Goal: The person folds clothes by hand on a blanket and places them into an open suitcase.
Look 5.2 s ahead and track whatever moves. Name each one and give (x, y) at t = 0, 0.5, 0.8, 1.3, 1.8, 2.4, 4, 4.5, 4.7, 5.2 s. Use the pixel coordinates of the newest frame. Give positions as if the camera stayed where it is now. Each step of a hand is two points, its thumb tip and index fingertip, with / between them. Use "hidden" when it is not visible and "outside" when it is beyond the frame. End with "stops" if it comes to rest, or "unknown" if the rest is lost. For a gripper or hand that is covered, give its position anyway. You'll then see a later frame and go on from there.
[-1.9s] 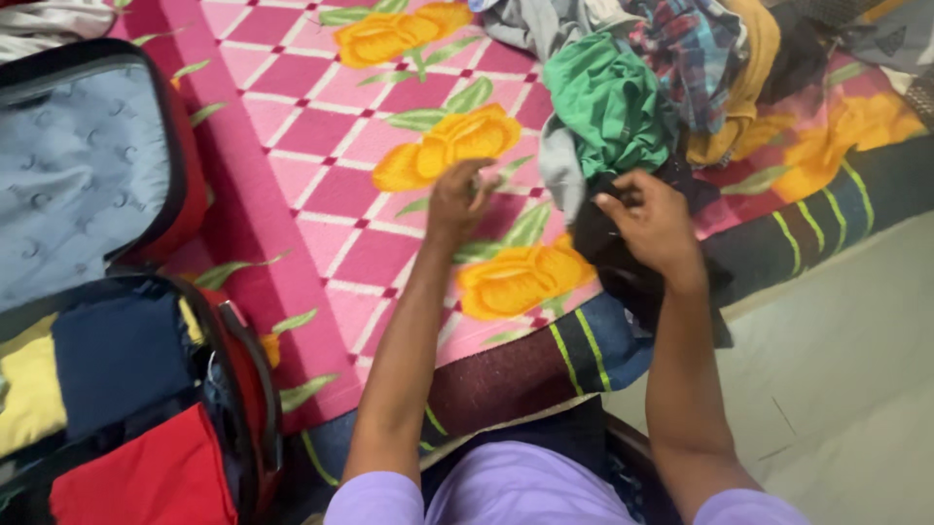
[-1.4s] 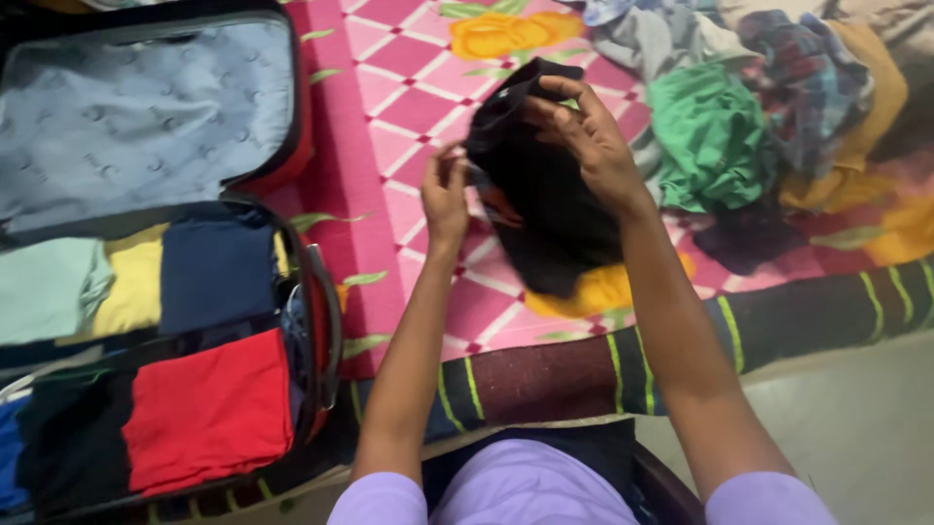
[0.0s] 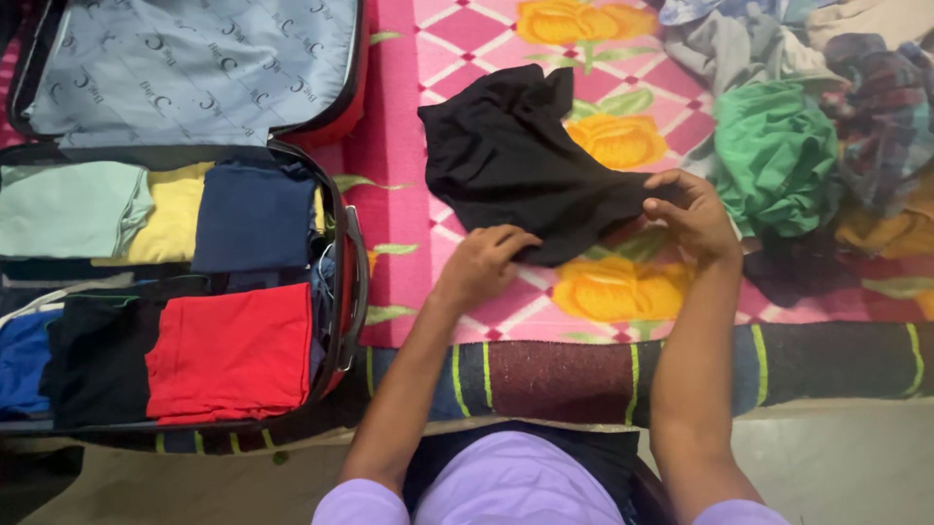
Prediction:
black T-shirt with moon and space shuttle print: (518, 168) (558, 173) (534, 127) (513, 118) (504, 116) (501, 126) outside (512, 100) stops
left hand: (519, 269)/(534, 242) (446, 169)/(451, 134) (441, 49)/(431, 49) (464, 172)/(426, 146) (445, 186)/(416, 153) (446, 195)/(421, 142) unknown
right hand: (643, 213)/(643, 186) (743, 130)/(742, 124) (634, 16)/(642, 3) (585, 170)/(614, 129) (618, 172)/(616, 148) (565, 222)/(560, 194) outside (641, 170)/(637, 160) (644, 166)/(642, 156) (581, 184)/(572, 173)

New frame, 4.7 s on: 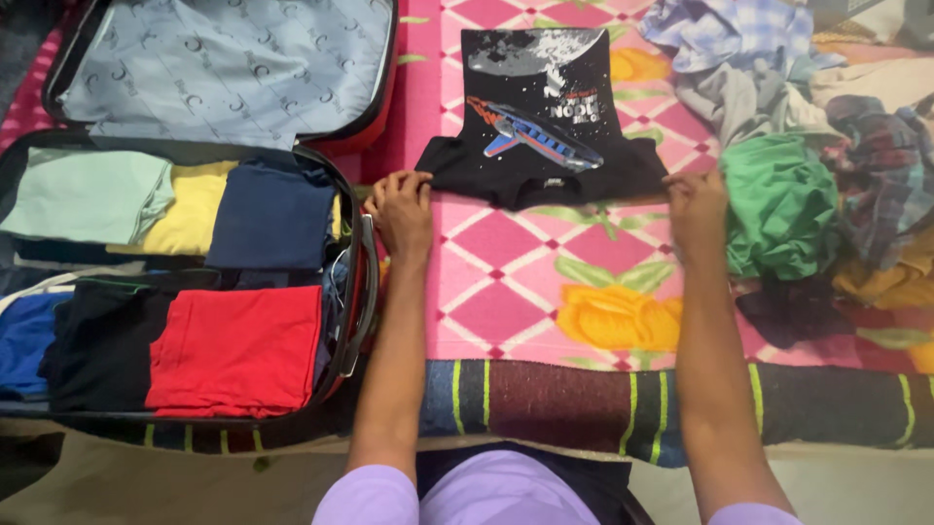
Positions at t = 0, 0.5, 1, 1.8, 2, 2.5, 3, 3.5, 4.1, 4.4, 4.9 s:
left hand: (432, 191)/(433, 181) (496, 198)/(510, 188) (449, 168)/(437, 145) (512, 210)/(514, 186) (513, 208)/(514, 194) (449, 138)/(417, 113) (500, 166)/(495, 138) (459, 152)/(420, 128) (505, 164)/(491, 137) (500, 163)/(486, 137) (501, 171)/(485, 139)
right hand: (663, 196)/(661, 186) (601, 207)/(594, 196) (674, 170)/(684, 156) (632, 187)/(648, 155) (665, 172)/(689, 155) (661, 142)/(672, 144) (594, 171)/(602, 144) (652, 156)/(677, 136) (611, 162)/(621, 136) (614, 155)/(623, 134) (620, 153)/(623, 137)

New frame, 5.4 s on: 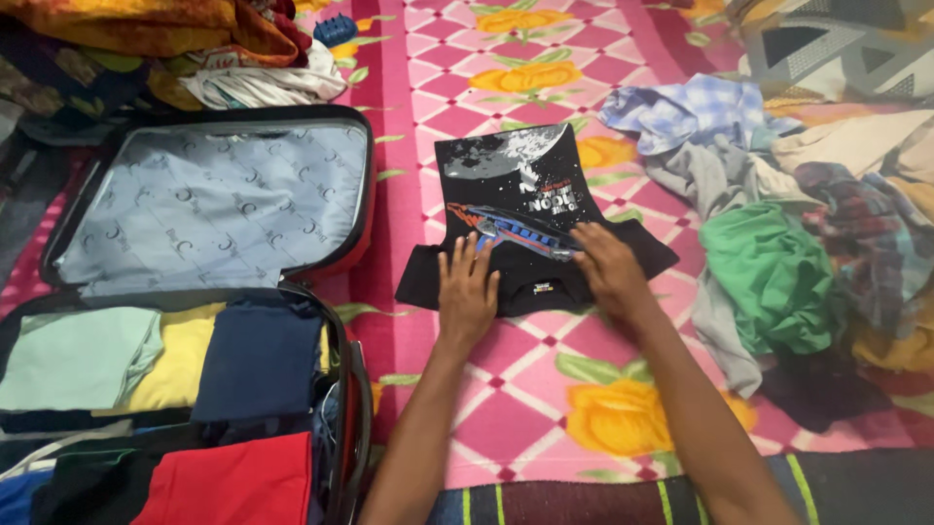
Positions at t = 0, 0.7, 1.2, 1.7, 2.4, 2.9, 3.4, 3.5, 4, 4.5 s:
left hand: (497, 272)/(485, 240) (538, 273)/(527, 236) (539, 275)/(528, 242) (533, 277)/(523, 241) (534, 277)/(525, 244) (535, 275)/(525, 239) (506, 259)/(488, 229) (496, 259)/(475, 231) (465, 270)/(441, 238) (408, 269)/(381, 258)
right hand: (578, 255)/(577, 231) (529, 205)/(514, 181) (495, 209)/(481, 193) (441, 202)/(424, 183) (479, 229)/(459, 207) (526, 141)/(537, 111) (548, 263)/(545, 228) (578, 258)/(580, 224) (594, 279)/(600, 240) (649, 252)/(677, 246)

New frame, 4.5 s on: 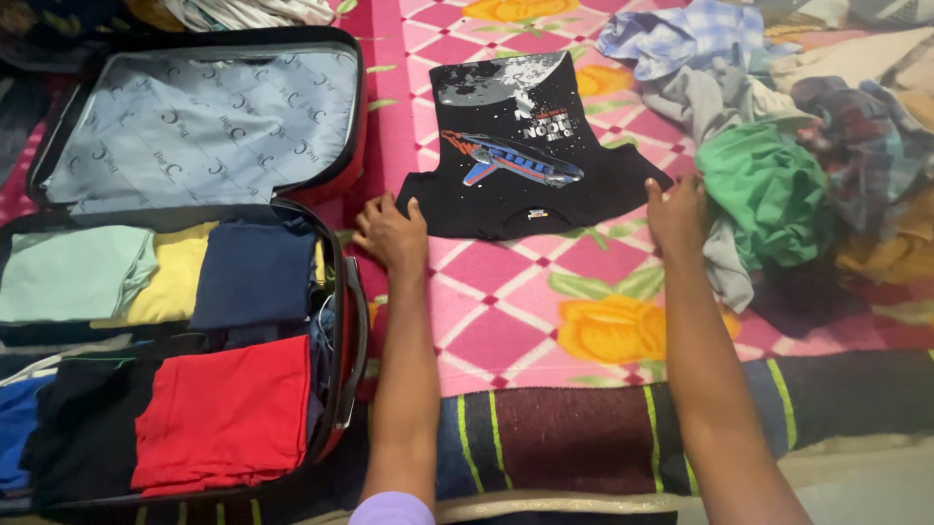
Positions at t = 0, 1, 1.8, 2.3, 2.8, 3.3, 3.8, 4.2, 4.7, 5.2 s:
black T-shirt with moon and space shuttle print: (515, 144) (511, 148) (516, 148) (513, 149) (514, 147) (521, 146) (527, 142) (525, 141) (530, 152) (548, 219)
left hand: (415, 201)/(388, 190) (458, 197)/(457, 171) (473, 200)/(456, 169) (501, 216)/(474, 181) (460, 208)/(438, 178) (476, 249)/(484, 210) (503, 233)/(507, 211) (491, 229)/(499, 211) (488, 231)/(501, 220) (508, 325)/(521, 309)
right hand: (652, 184)/(680, 178) (582, 180)/(594, 179) (589, 195)/(597, 166) (570, 206)/(582, 171) (614, 202)/(613, 190) (605, 231)/(591, 197) (586, 235)/(579, 200) (596, 217)/(580, 203) (600, 230)/(588, 221) (636, 312)/(618, 298)

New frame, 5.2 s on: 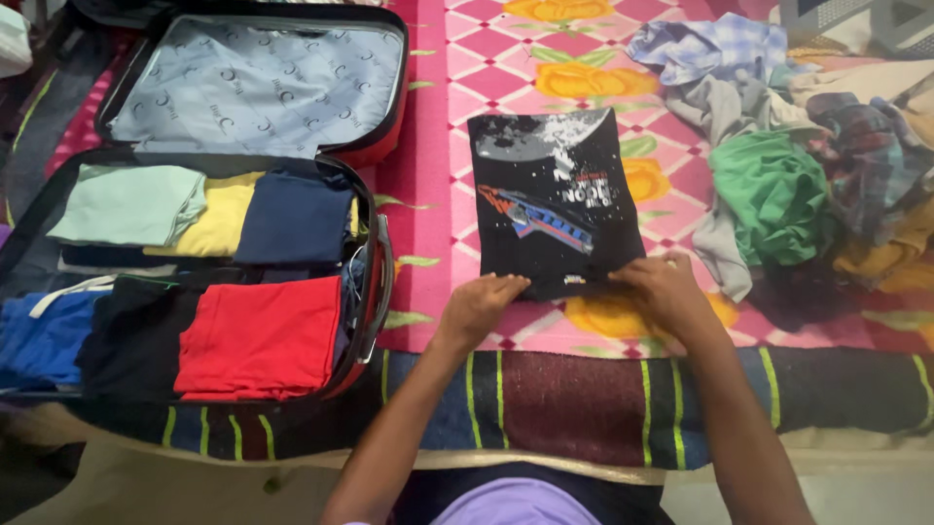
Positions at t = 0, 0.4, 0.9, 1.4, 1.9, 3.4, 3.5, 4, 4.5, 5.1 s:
black T-shirt with moon and space shuttle print: (553, 201) (562, 215) (555, 189) (550, 179) (542, 171) stops
left hand: (509, 291)/(523, 278) (502, 309)/(513, 291) (501, 222)/(504, 209) (490, 161)/(492, 149) (481, 147)/(478, 135) (480, 197)/(452, 171) (465, 194)/(443, 171) (502, 187)/(492, 155) (468, 182)/(451, 167) (574, 192)/(570, 162)
right hand: (629, 293)/(614, 280) (643, 312)/(622, 289) (626, 222)/(620, 209) (594, 159)/(593, 142) (587, 149)/(593, 127) (592, 191)/(604, 164) (613, 186)/(631, 163) (548, 228)/(550, 197) (620, 195)/(638, 207) (616, 201)/(643, 191)

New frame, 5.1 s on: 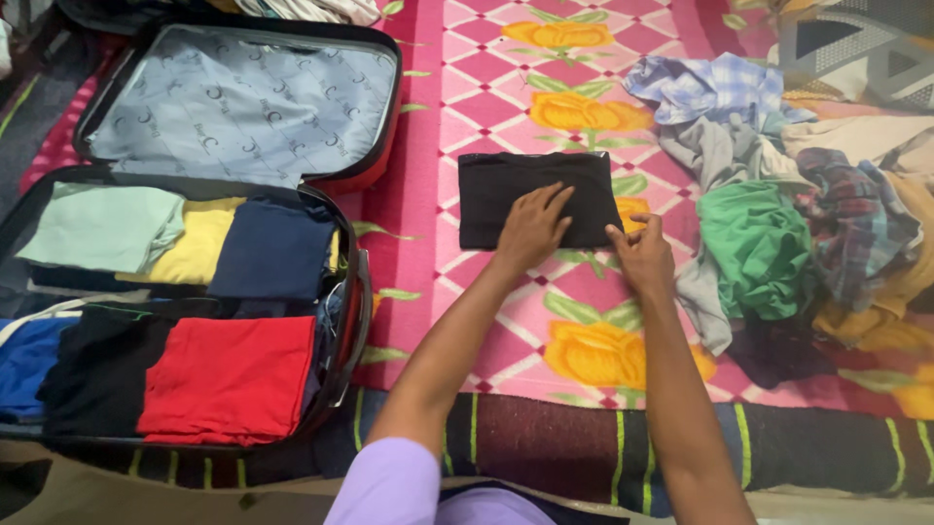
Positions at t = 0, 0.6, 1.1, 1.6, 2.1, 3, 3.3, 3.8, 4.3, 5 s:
black T-shirt with moon and space shuttle print: (536, 200) (539, 197) (536, 202) (538, 207) (538, 230) (516, 241) (511, 239) (511, 239) (511, 239) (521, 243)
left hand: (566, 219)/(564, 188) (583, 221)/(585, 185) (463, 252)/(471, 228) (458, 224)/(474, 209) (456, 191)/(445, 195) (454, 234)/(432, 202) (469, 223)/(451, 190) (484, 253)/(449, 205) (466, 225)/(450, 198) (574, 205)/(573, 186)
right hand: (609, 230)/(636, 220) (608, 248)/(621, 221) (619, 244)/(608, 224) (623, 243)/(609, 219) (614, 185)/(618, 182) (578, 218)/(593, 191) (564, 222)/(584, 196) (550, 231)/(573, 196) (591, 234)/(612, 256) (581, 262)/(607, 254)

